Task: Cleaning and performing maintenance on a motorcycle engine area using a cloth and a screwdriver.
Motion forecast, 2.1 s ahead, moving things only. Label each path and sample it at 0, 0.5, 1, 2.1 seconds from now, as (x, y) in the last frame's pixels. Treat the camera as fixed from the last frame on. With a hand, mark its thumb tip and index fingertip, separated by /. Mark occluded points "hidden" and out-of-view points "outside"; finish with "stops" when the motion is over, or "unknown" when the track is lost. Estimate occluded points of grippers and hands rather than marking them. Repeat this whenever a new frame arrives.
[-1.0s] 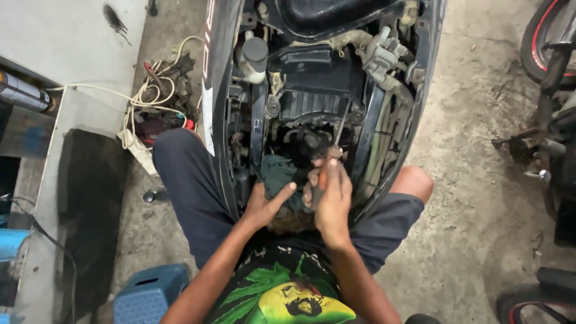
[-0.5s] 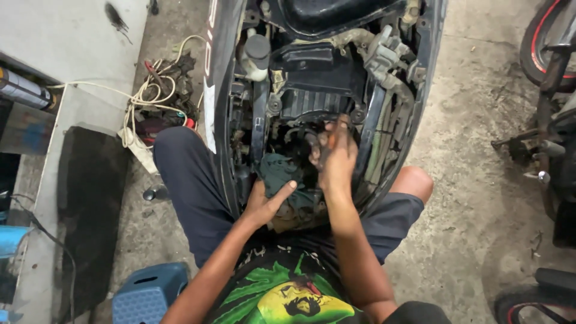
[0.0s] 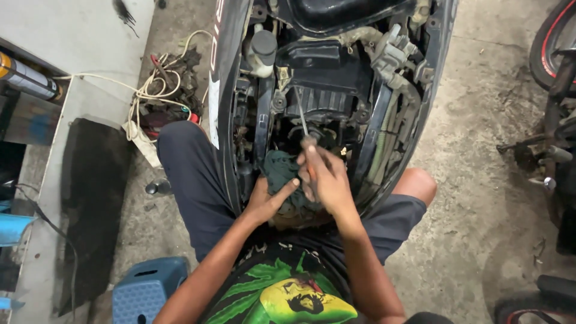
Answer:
orange-handled screwdriver: (308, 142) (306, 131) (318, 126) (331, 130)
left hand: (299, 176)/(301, 186) (302, 174)/(298, 194) (302, 173)/(300, 190) (297, 182)/(297, 175)
right hand: (310, 147)/(298, 161) (307, 130)/(295, 144) (319, 129)/(307, 142) (333, 131)/(318, 144)

